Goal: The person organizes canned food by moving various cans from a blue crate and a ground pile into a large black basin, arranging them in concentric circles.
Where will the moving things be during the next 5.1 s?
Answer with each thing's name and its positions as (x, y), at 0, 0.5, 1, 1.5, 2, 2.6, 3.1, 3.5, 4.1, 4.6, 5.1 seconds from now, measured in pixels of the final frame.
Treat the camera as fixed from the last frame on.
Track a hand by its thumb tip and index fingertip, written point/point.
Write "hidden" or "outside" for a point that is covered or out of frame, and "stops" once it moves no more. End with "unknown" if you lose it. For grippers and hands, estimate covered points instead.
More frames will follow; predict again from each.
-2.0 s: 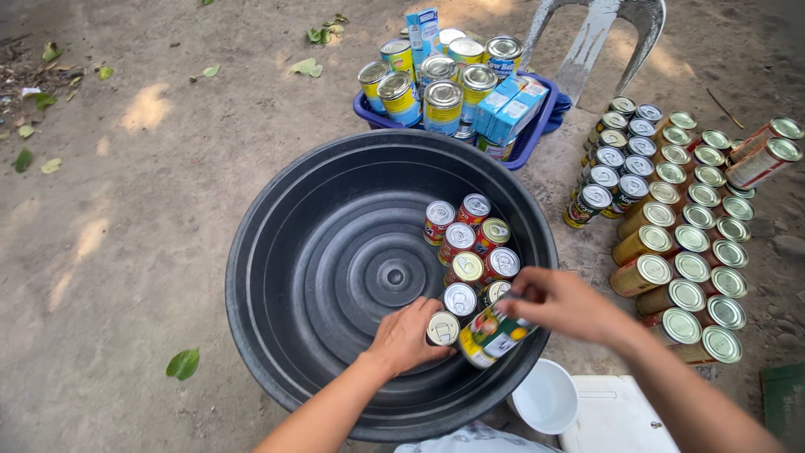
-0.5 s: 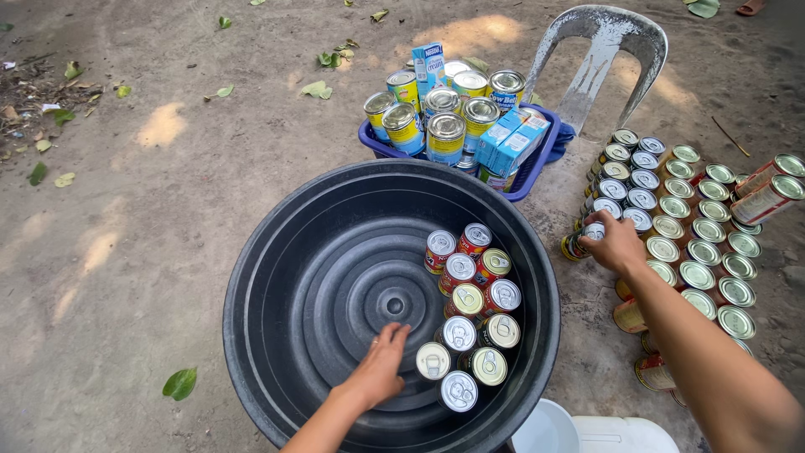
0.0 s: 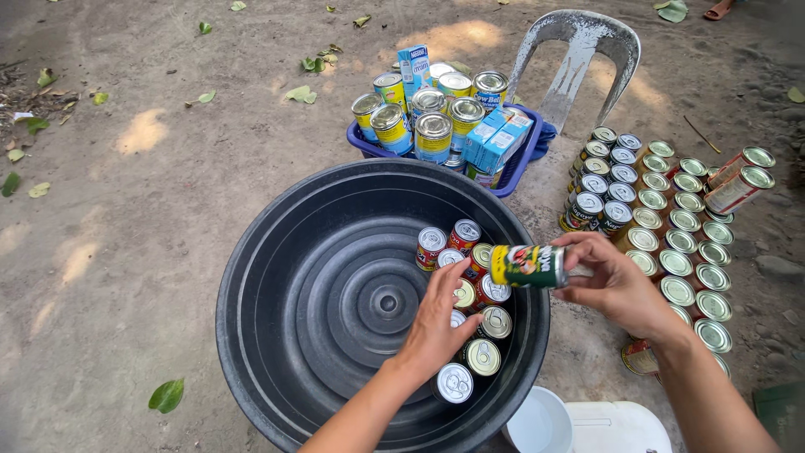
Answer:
green and yellow sardine can: (528, 266) (487, 318) (419, 370) (422, 382) (425, 394) stops
green and yellow sardine can: (580, 211) (580, 211) (580, 211) (580, 211) (580, 211) (581, 211) (552, 226) (416, 316) (397, 357) stops
left hand: (481, 320)/(467, 262) (460, 317)/(468, 312) (419, 400)/(413, 356) (401, 403)/(406, 373) (411, 316)/(412, 304) (415, 310)/(413, 299) (433, 311)/(433, 295) (428, 341)/(415, 291) (395, 383)/(406, 336) (457, 345)/(460, 303) (432, 324)/(428, 293)
right hand: (564, 294)/(570, 272) (506, 290)/(498, 288) (434, 392)/(404, 363) (442, 413)/(399, 404) (521, 247)/(515, 233) (573, 213)/(598, 189) (564, 195)/(588, 213) (415, 292)/(444, 298) (427, 307)/(441, 307) (604, 212)/(616, 194) (600, 221)/(630, 200)

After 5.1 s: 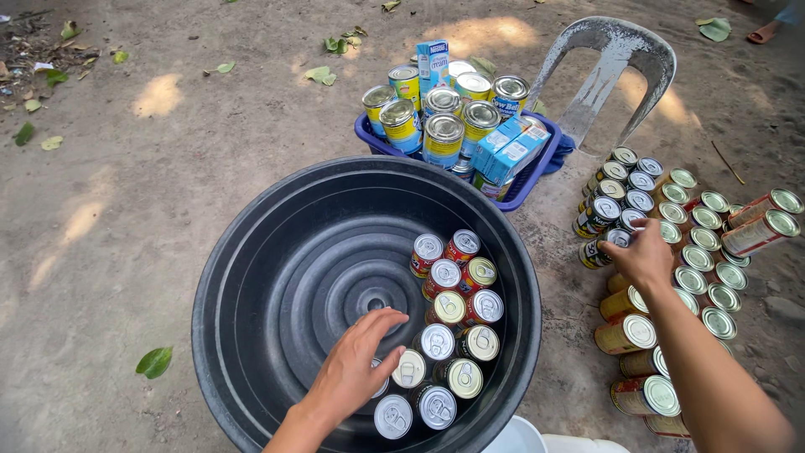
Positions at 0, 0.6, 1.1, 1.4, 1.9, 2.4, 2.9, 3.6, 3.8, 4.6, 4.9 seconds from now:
green and yellow sardine can: (605, 248) (371, 381) (348, 415) (345, 423) stops
green and yellow sardine can: (597, 215) (597, 215) (597, 215) (597, 215) (593, 214) (589, 218) (530, 250) (381, 308) (336, 337) (332, 381) (332, 381)
green and yellow sardine can: (631, 221) (631, 221) (631, 221) (631, 221) (631, 221) (631, 221) (631, 221) (631, 221) (631, 221) (631, 221) (607, 235)
left hand: (403, 352)/(403, 318) (348, 321)/(363, 308) (369, 354)/(364, 347) (388, 312)/(389, 299) (480, 279)/(480, 268) (491, 280)/(490, 271) (491, 290)/(476, 254) (383, 338)/(363, 294) (351, 366)/(336, 321) (361, 326)/(362, 301) (439, 319)/(440, 298)
right hand: (602, 248)/(636, 229) (397, 394)/(384, 339) (367, 442)/(333, 412) (420, 338)/(410, 310) (597, 222)/(608, 201) (581, 217)/(606, 205) (564, 264)/(553, 220) (402, 310)/(391, 275) (339, 355)/(332, 313) (480, 271)/(472, 251) (607, 235)/(610, 228)

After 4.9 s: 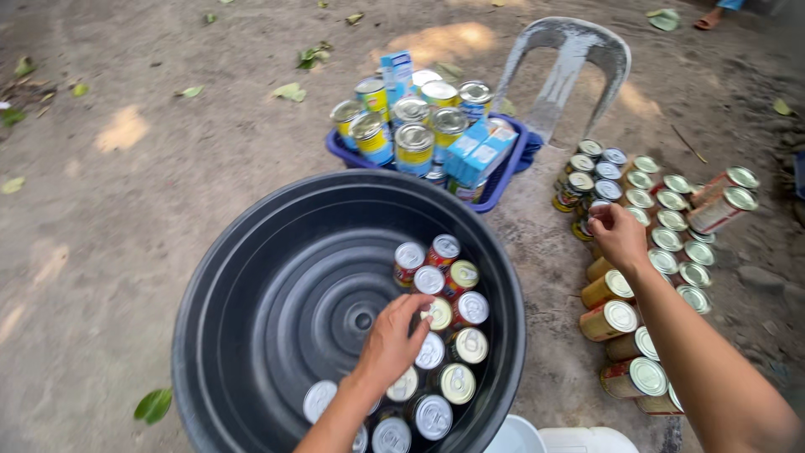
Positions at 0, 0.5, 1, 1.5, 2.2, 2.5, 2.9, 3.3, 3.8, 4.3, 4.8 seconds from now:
green and yellow sardine can: (321, 401) (321, 401) (321, 401) (321, 401) (321, 401) (324, 393) (327, 383) (331, 373) hidden hidden hidden
green and yellow sardine can: (590, 221) (600, 212) (564, 221) (459, 323) (300, 363) (275, 404) (292, 426) (297, 432) stops
left hand: (431, 320)/(430, 299) (460, 313)/(459, 298) (458, 314)/(456, 293) (457, 359)/(428, 318) (226, 326)/(232, 304) (227, 322)/(229, 306) (258, 313)/(260, 305) (318, 354)/(325, 369) (372, 310)/(370, 300) (521, 273)/(519, 254) (499, 273)/(496, 256)
right hand: (590, 221)/(592, 214) (593, 211)/(613, 207) (594, 233)/(594, 197) (487, 328)/(460, 270) (329, 363)/(312, 323) (300, 419)/(282, 380) (319, 440)/(288, 409) (343, 365)/(321, 358) (436, 282)/(419, 263) (568, 199)/(584, 176) (570, 207)/(583, 184)

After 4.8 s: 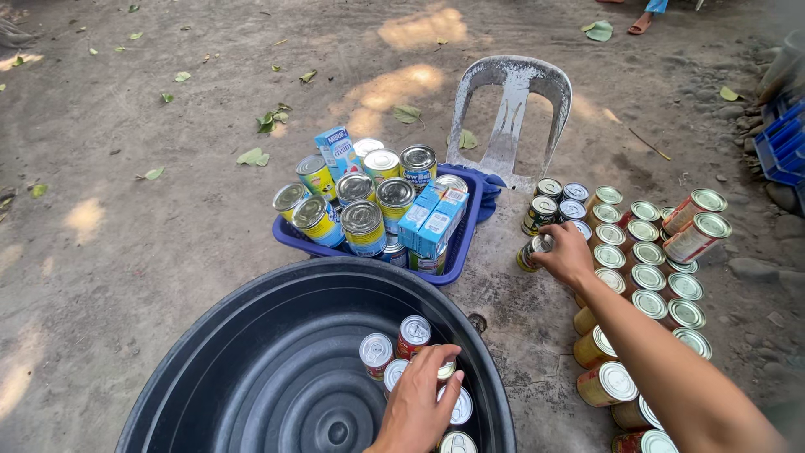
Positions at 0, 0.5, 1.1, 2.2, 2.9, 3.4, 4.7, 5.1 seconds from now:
green and yellow sardine can, gold lid: (536, 252) (449, 394) outside outside hidden hidden outside outside
green and yellow sardine can: (579, 230) (579, 230) (579, 230) (579, 230) (579, 230) (579, 230) outside outside
left hand: (460, 374)/(455, 351) (436, 437)/(402, 350) outside outside (254, 439)/(264, 430) (444, 380)/(441, 363) outside/(360, 426) outside
right hand: (533, 257)/(542, 230) (495, 421)/(478, 382) (374, 424)/(370, 410) outside (431, 330)/(428, 317) (579, 233)/(577, 224) outside/(418, 442) outside

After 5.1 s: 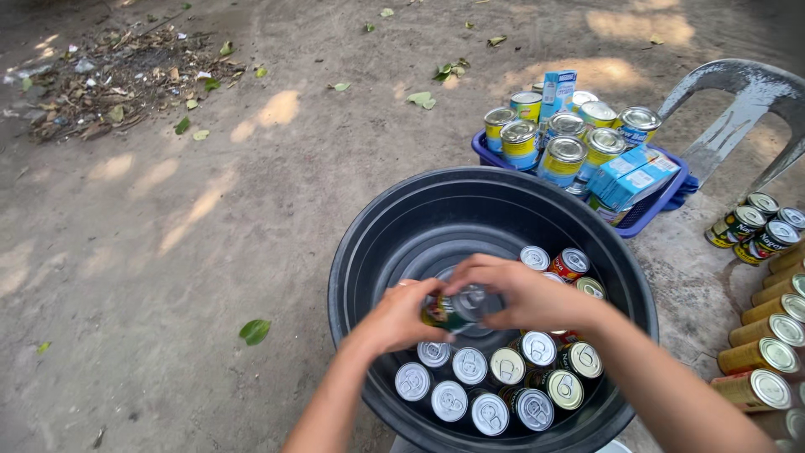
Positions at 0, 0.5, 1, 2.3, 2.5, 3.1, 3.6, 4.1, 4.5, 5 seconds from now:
green and yellow sardine can, gold lid: (407, 322) (407, 322) (407, 322) (407, 322) (407, 322) (407, 322) (407, 322) (407, 322) (422, 306) (463, 306)
green and yellow sardine can: (455, 308) (388, 340) (383, 354) stops
green and yellow sardine can, gold lid: (736, 225) (736, 225) (736, 225) (708, 220) (717, 236) (674, 263) (524, 288) (357, 276) (362, 282) (405, 314)
left hand: (449, 346)/(445, 292) (369, 297)/(374, 284) (438, 280)/(435, 266) (652, 333)/(663, 309) (659, 333)/(668, 310) (604, 264)/(625, 271) (516, 338)/(493, 281) (395, 281)/(366, 250) (396, 289)/(368, 264) (417, 341)/(411, 301)
right hand: (488, 329)/(448, 295) (404, 356)/(372, 317) (490, 307)/(475, 279) (686, 238)/(708, 226) (688, 254)/(714, 235) (694, 291)/(692, 252) (547, 299)/(533, 241) (417, 305)/(400, 274) (434, 308)/(441, 280) (511, 303)/(494, 268)

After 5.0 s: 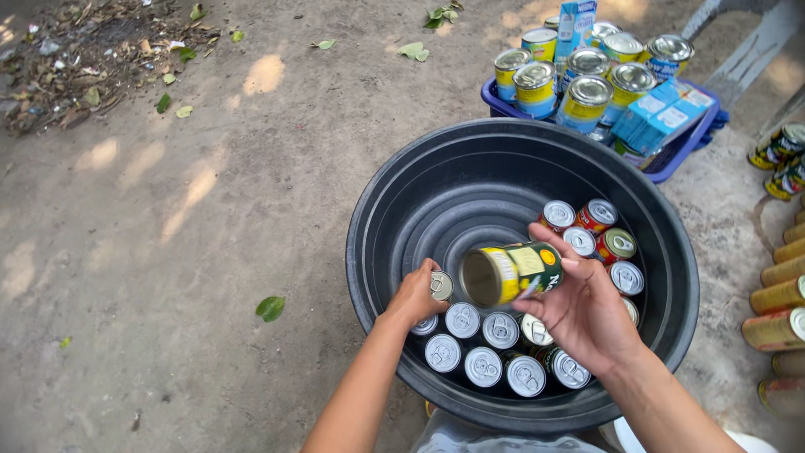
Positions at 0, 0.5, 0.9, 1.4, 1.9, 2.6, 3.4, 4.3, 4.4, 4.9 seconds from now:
green and yellow sardine can, gold lid: (512, 273) (537, 327) (561, 306) (556, 308) (527, 288) (441, 289) (440, 288) hidden hidden hidden
green and yellow sardine can, gold lid: (438, 286) (441, 292) (443, 293) (443, 294) (443, 288) (416, 266) (418, 287) hidden hidden hidden
green and yellow sardine can: (789, 180) (789, 180) (789, 180) (789, 180) (789, 180) (789, 180) (789, 180) (789, 180) (766, 178) (746, 183)
left hand: (448, 310)/(436, 271) (440, 315)/(434, 279) (440, 318)/(435, 282) (439, 319)/(435, 282) (439, 313)/(436, 276) (420, 285)/(406, 248) (391, 296)/(411, 270) (718, 247)/(720, 220) (711, 245)/(709, 216) (710, 237)/(704, 218)
right hand: (564, 264)/(537, 229) (554, 289)/(497, 277) (582, 274)/(535, 259) (581, 275)/(540, 259) (561, 280)/(526, 253) (437, 306)/(433, 259) (478, 295)/(472, 261) (751, 205)/(756, 185) (753, 198)/(766, 179) (739, 183)/(769, 159)

